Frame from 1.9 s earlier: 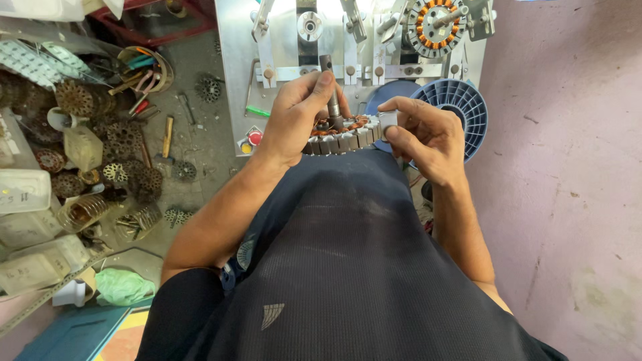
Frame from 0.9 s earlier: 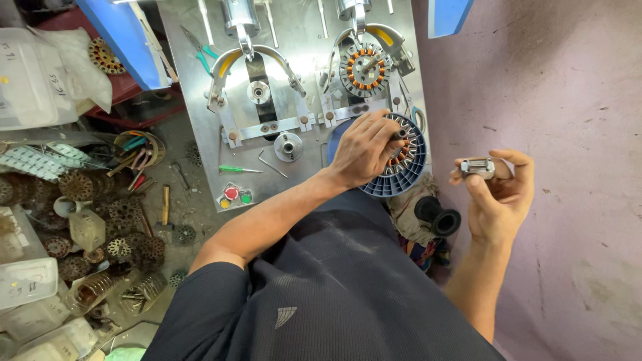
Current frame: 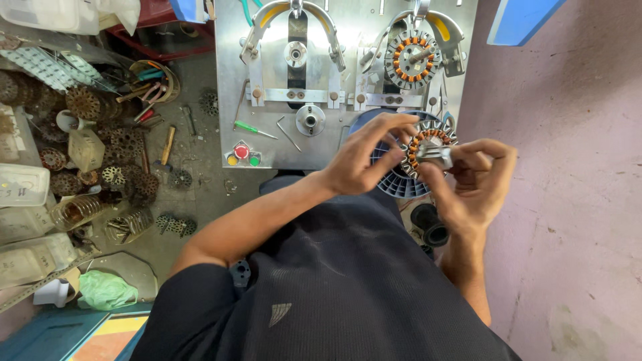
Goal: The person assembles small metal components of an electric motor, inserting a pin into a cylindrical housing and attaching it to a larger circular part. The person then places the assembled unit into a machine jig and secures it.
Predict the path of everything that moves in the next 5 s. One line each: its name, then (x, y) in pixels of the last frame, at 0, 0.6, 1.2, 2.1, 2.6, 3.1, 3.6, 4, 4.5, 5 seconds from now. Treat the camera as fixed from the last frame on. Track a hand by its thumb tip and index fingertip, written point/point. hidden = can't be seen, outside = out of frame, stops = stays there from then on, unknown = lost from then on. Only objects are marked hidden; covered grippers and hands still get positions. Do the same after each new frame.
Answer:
small slotted metal block: (439, 156) (264, 148) (237, 140) (222, 145) (230, 148) hidden hidden hidden hidden hidden
round metal disc with hub: (310, 119) (298, 123) (309, 125) (249, 141) (240, 145) (226, 148) (212, 167) (205, 159) (224, 156) (229, 160)
steel hex key: (287, 134) (287, 134) (287, 134) hidden hidden hidden hidden (259, 127) (210, 175) (194, 177)
left hand: (402, 156)/(412, 125) (252, 145)/(266, 137) (230, 139)/(240, 129) (219, 146)/(227, 132) (228, 148)/(224, 131) (224, 154)/(226, 110) (198, 162)/(218, 125) (193, 159)/(210, 116) (212, 157)/(230, 115) (222, 161)/(242, 123)
right hand: (429, 159)/(468, 143) (294, 140)/(302, 120) (300, 138)/(309, 124) (254, 170)/(272, 143) (240, 178)/(261, 149) (220, 188)/(241, 146) (283, 134)/(290, 131) (279, 132)/(274, 126) (214, 168)/(200, 165) (198, 187)/(203, 166)

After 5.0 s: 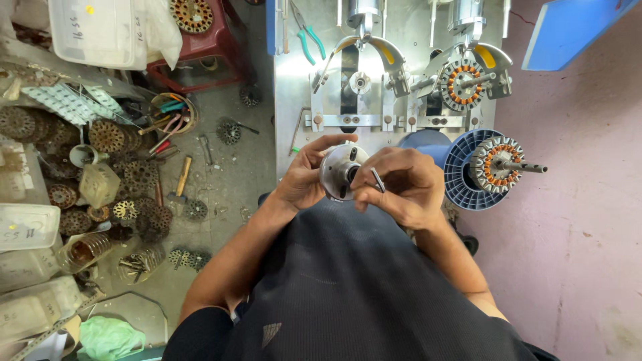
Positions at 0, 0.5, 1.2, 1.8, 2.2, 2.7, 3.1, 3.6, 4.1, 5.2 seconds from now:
round metal disc with hub: (343, 171) (343, 171) (358, 178) (399, 172) (421, 157) (419, 145) (404, 142) (412, 146) (413, 151) (402, 139)
steel hex key: (377, 179) (385, 196) (396, 203) (463, 196) (452, 175) (441, 153) (425, 142) (422, 132) (417, 138) (468, 129)
left hand: (335, 172)/(352, 137) (335, 173)/(353, 137) (350, 175)/(371, 146) (390, 170)/(412, 142) (412, 154)/(429, 122) (409, 141)/(420, 112) (390, 127)/(423, 114) (403, 133)/(415, 105) (401, 118)/(425, 116) (398, 123)/(412, 115)
right hand: (364, 192)/(366, 172) (362, 192)/(375, 177) (386, 201)/(388, 183) (457, 183)/(471, 170) (468, 168)/(465, 154) (461, 156)/(461, 136) (457, 153)/(459, 135) (442, 144)/(451, 124) (437, 156)/(437, 130) (489, 136)/(492, 119)

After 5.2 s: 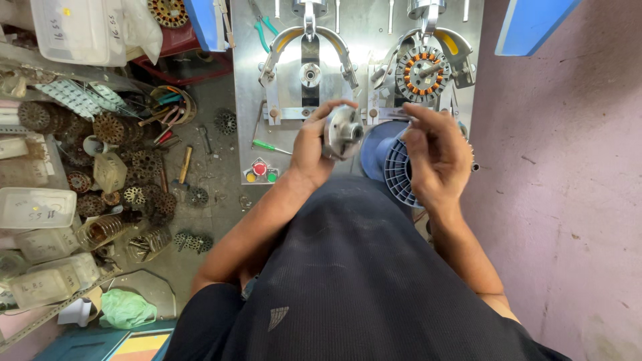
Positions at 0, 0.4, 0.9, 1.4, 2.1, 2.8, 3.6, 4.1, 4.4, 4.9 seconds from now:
small slotted metal block: hidden hidden hidden hidden hidden (408, 155) (417, 167) hidden hidden hidden
round metal disc with hub: (342, 131) (334, 108) (336, 108) (350, 128) (367, 130) (411, 151) (414, 158) (364, 139) (337, 142) (339, 154)
steel hex key: (403, 119) (356, 141) (359, 139) (359, 157) (411, 117) hidden hidden (403, 142) (369, 133) (374, 125)
left hand: (336, 115)/(350, 106) (322, 97)/(330, 74) (309, 86)/(329, 73) (345, 88)/(362, 94) (355, 102)/(370, 98) (415, 194)/(419, 106) (421, 182)/(430, 115) (369, 178)/(380, 103) (312, 157)/(361, 116) (324, 178)/(361, 124)
right hand: (413, 128)/(411, 109) (360, 153)/(355, 130) (366, 155)/(355, 130) (368, 154)/(365, 145) (376, 139)/(384, 119) (420, 164)/(396, 134) (421, 160)/(401, 139) (380, 158)/(399, 125) (392, 142)/(379, 125) (382, 149)/(371, 139)

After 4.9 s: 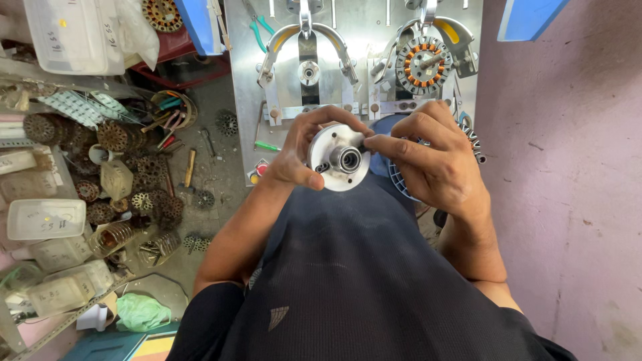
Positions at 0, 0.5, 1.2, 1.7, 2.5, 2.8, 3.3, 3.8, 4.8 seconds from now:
small slotted metal block: hidden hidden hidden hidden hidden hidden (249, 186) (257, 180) (270, 168)
round metal disc with hub: (339, 157) (355, 147) (333, 134) (329, 128) (309, 168) (287, 173) (268, 179) (271, 171) (291, 171)
steel hex key: (374, 125) (378, 117) (356, 164) (348, 148) (330, 199) hidden hidden hidden (316, 204)
left hand: (324, 183)/(360, 125) (365, 175)/(365, 112) (352, 168)/(338, 97) (350, 154)/(333, 106) (323, 199)/(303, 148) (276, 185)/(283, 138) (249, 191)/(241, 142) (260, 175)/(248, 127) (276, 178)/(278, 163)
right hand: (383, 150)/(371, 140) (392, 128)/(389, 118) (360, 164)/(361, 150) (362, 157)/(353, 149) (319, 170)/(324, 148) (305, 177)/(311, 160) (291, 181)/(299, 164) (294, 175)/(303, 157) (311, 176)/(318, 159)

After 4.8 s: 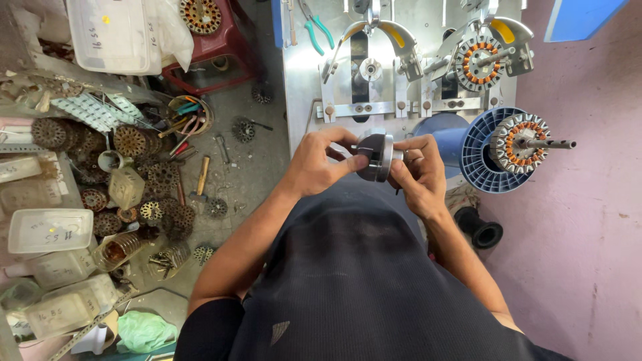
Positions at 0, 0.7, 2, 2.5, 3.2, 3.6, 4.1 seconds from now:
small slotted metal block: (359, 152) (360, 151) (365, 151) (376, 162) (385, 166) (390, 171) (396, 178)
round metal disc with hub: (376, 156) (377, 154) (383, 155) (397, 161) (400, 167) (405, 171) (407, 175)
steel hex key: (397, 190) (395, 188) (397, 188) (381, 188) hidden hidden hidden
left hand: (368, 161)/(364, 148) (367, 159)/(362, 145) (370, 158)/(364, 139) (389, 174)/(384, 155) (398, 184)/(394, 152) (400, 187)/(398, 136) (401, 186)/(398, 143)
right hand: (394, 161)/(399, 146) (393, 160)/(397, 144) (400, 161)/(405, 145) (411, 167)/(407, 144) (409, 170)/(408, 148) (413, 171)/(410, 151) (415, 167)/(409, 154)

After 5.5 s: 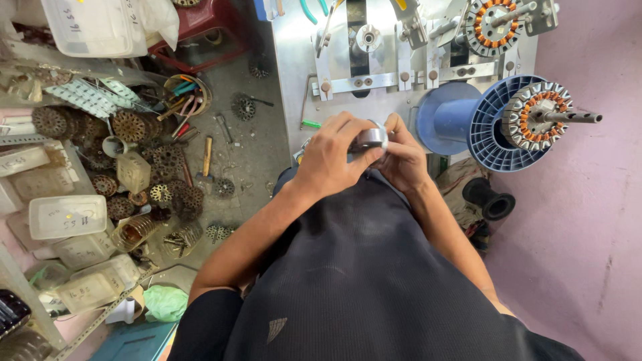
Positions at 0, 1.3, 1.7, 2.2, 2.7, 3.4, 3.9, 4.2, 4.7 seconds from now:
round metal disc with hub: (371, 140) (332, 113) (326, 115) stops
left hand: (380, 156)/(370, 129) (337, 120)/(332, 107) (332, 91)/(323, 80) outside outside outside outside outside outside
right hand: (384, 140)/(387, 132) (408, 48)/(399, 35) outside outside outside outside outside outside outside

